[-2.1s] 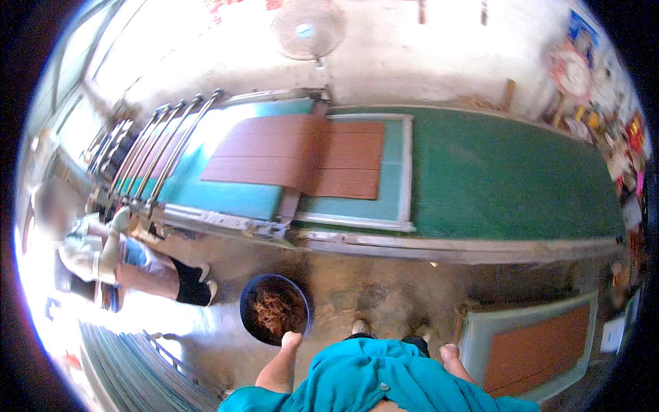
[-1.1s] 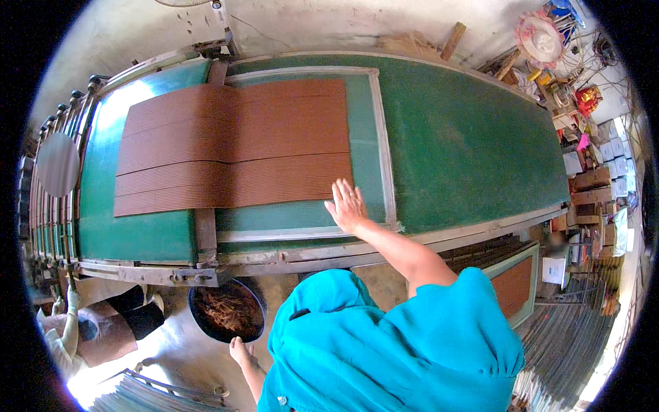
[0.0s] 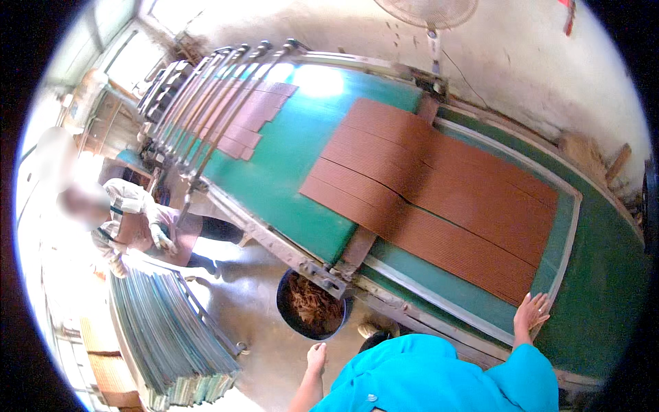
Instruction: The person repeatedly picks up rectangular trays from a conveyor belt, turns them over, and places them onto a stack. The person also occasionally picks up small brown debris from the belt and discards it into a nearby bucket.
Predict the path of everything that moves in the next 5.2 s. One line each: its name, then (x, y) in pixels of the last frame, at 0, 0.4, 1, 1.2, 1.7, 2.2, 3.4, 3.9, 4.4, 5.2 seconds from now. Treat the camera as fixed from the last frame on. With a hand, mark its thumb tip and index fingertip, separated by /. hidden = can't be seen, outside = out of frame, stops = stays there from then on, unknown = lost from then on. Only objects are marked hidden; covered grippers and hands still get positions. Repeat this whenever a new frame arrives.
mesh tray with brown sheet: (458, 214) (458, 214) (458, 214) (458, 214) (458, 214) (458, 214) (458, 214) (458, 214) (458, 214) (567, 261)
bunch of brown offcuts: (259, 122) (259, 122) (259, 122) (259, 122) (259, 122) (259, 122) (264, 211) hidden hidden hidden
left hand: (326, 345)/(324, 344) (323, 351)/(325, 351) (315, 374)/(317, 374) (322, 377)/(323, 376) (288, 333)/(292, 333) (279, 227)/(282, 228) (267, 231)/(282, 227) (268, 288)/(266, 282) (436, 224)/(435, 217) (508, 134)/(498, 130)
right hand: (528, 295)/(539, 294) (442, 295)/(450, 285) (421, 313)/(421, 309) (414, 317)/(415, 314) (401, 270)/(405, 266) (299, 156)/(299, 148) (280, 241)/(291, 230) (329, 290)/(335, 282) (451, 317)/(442, 316) (482, 326)/(465, 335)

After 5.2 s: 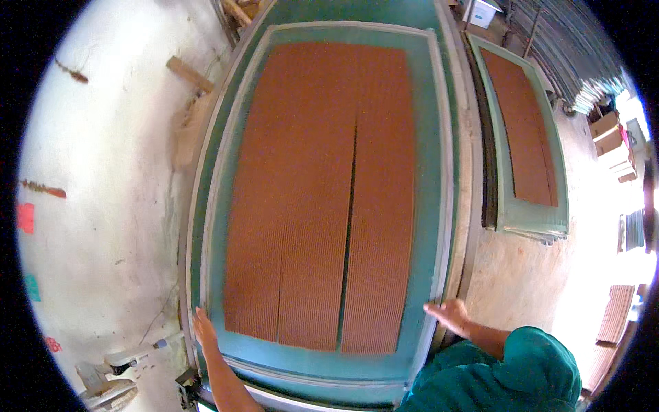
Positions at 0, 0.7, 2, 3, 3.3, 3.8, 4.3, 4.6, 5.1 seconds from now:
mesh tray with brown sheet: (324, 185) (509, 268) (569, 123) (558, 141) stops
left hand: (201, 307)/(201, 309) (337, 410)/(341, 400) (521, 152)/(517, 164) (469, 300)/(460, 301) (465, 376)/(461, 372) (491, 391)/(490, 379) outside outside/(462, 404) (503, 372)/(502, 364)
right hand: (429, 307)/(441, 319) (566, 262)/(556, 274) (597, 176)/(596, 184) (535, 219)/(535, 216) (520, 247)/(518, 245) (483, 288)/(487, 287) (402, 363)/(410, 356) (399, 366)/(407, 360) (417, 363)/(423, 354)

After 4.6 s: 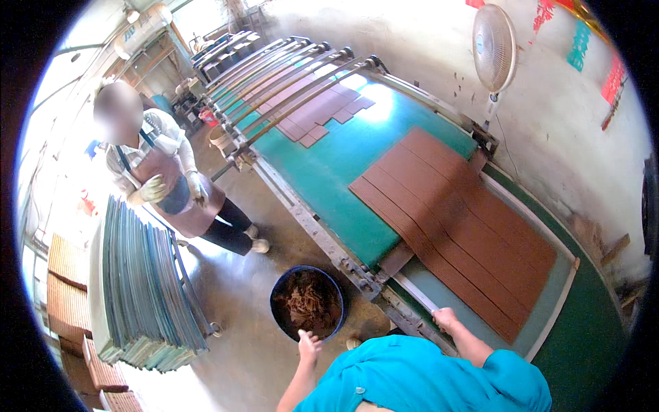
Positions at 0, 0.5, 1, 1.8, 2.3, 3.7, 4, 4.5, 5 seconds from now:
mesh tray with brown sheet: (476, 250) (476, 250) (476, 250) (476, 250) (476, 250) (476, 250) (476, 250) (540, 307) (570, 347)
bunch of brown offcuts: (336, 118) (336, 118) (336, 118) (336, 118) (389, 133) hidden hidden hidden hidden
left hand: (300, 331)/(312, 334) (294, 378)/(298, 381) (294, 330)/(291, 331) (314, 237)/(308, 241) (341, 183)/(340, 191) (345, 278)/(347, 268) (458, 239)/(461, 226) (509, 197)/(507, 190) (541, 234)/(530, 234)
right hand: (432, 314)/(434, 323) (426, 328)/(430, 336) (431, 306)/(438, 309) (346, 150)/(349, 142) (403, 122)/(414, 121) (413, 328)/(409, 335) (440, 331)/(430, 332) (450, 331)/(435, 333) (489, 411)/(479, 408)

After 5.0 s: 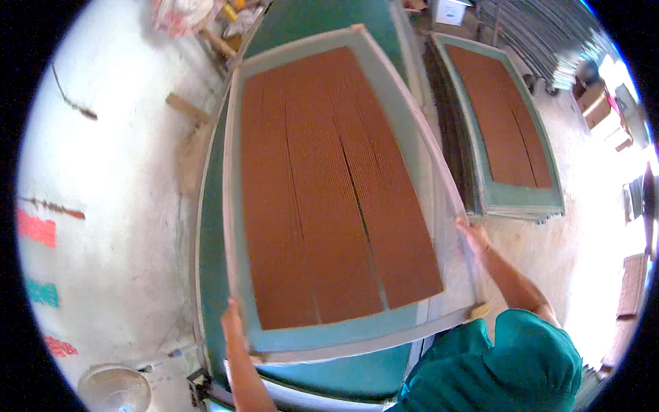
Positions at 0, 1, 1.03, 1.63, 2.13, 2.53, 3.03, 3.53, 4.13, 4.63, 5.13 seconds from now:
mesh tray with brown sheet: (329, 185) (558, 201) (561, 189) (549, 92) (515, 103) (515, 110) stops
left hand: (230, 305)/(239, 312) (414, 332)/(407, 328) (428, 309)/(420, 310) (468, 132)/(466, 142) (458, 195)/(446, 203) (446, 273)/(443, 276) (490, 370)/(492, 366) (498, 366)/(497, 364) (469, 395)/(468, 391) (505, 339)/(501, 336) (512, 348)/(509, 345)
right hand: (456, 219)/(456, 231) (573, 210)/(567, 224) (576, 204)/(570, 217) (574, 144)/(572, 153) (547, 178)/(548, 189) (527, 193)/(526, 192) (508, 237)/(509, 235) (439, 314)/(447, 309) (383, 378)/(382, 365) (402, 399)/(394, 393) (415, 384)/(415, 377)

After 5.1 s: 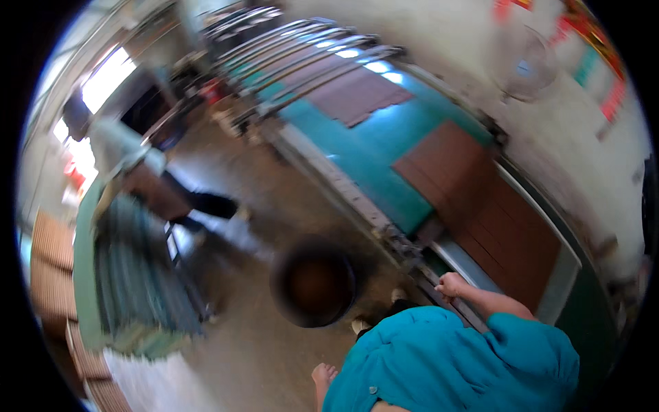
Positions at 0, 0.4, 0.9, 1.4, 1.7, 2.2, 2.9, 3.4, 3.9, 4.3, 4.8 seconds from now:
mesh tray with brown sheet: (494, 232) (494, 232) (494, 232) (494, 232) (494, 232) (494, 232) (494, 232) (494, 232) (494, 232) (534, 292) (565, 322)
bunch of brown offcuts: (377, 108) (377, 108) (377, 108) (419, 110) (408, 135) (404, 151) (300, 234) hidden hidden hidden hidden
left hand: (324, 363)/(327, 363) (310, 294)/(310, 294) (360, 172)/(355, 170) (368, 157)/(364, 161) (376, 164)/(370, 168) (387, 174)/(384, 180) (315, 225)/(309, 222) (370, 218)/(369, 213) (511, 206)/(514, 196) (517, 192)/(513, 187) (548, 234)/(536, 232)
right hand: (438, 289)/(443, 293) (467, 293)/(468, 297) (466, 186)/(467, 187) (428, 108)/(436, 115) (405, 144)/(415, 144) (405, 161)/(409, 159) (324, 220)/(326, 211) (440, 275)/(436, 289) (463, 299)/(449, 299) (471, 296)/(456, 300) (489, 384)/(479, 382)

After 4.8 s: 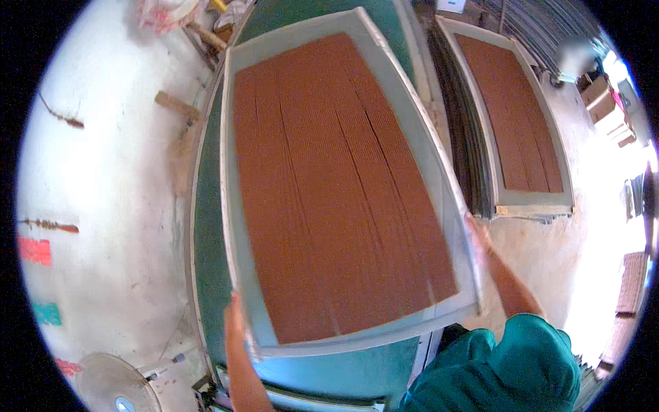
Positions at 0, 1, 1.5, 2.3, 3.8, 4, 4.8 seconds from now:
mesh tray with brown sheet: (335, 185) (568, 298) (604, 130) (535, 96) hidden hidden hidden
left hand: (233, 296)/(243, 301) outside (495, 183)/(478, 191) (469, 177)/(460, 186) unknown
right hand: (468, 222)/(464, 226) (572, 255)/(562, 267) (599, 173)/(594, 183) (563, 167)/(562, 179) (456, 302)/(453, 298) (431, 344)/(436, 338) (413, 371)/(419, 361)

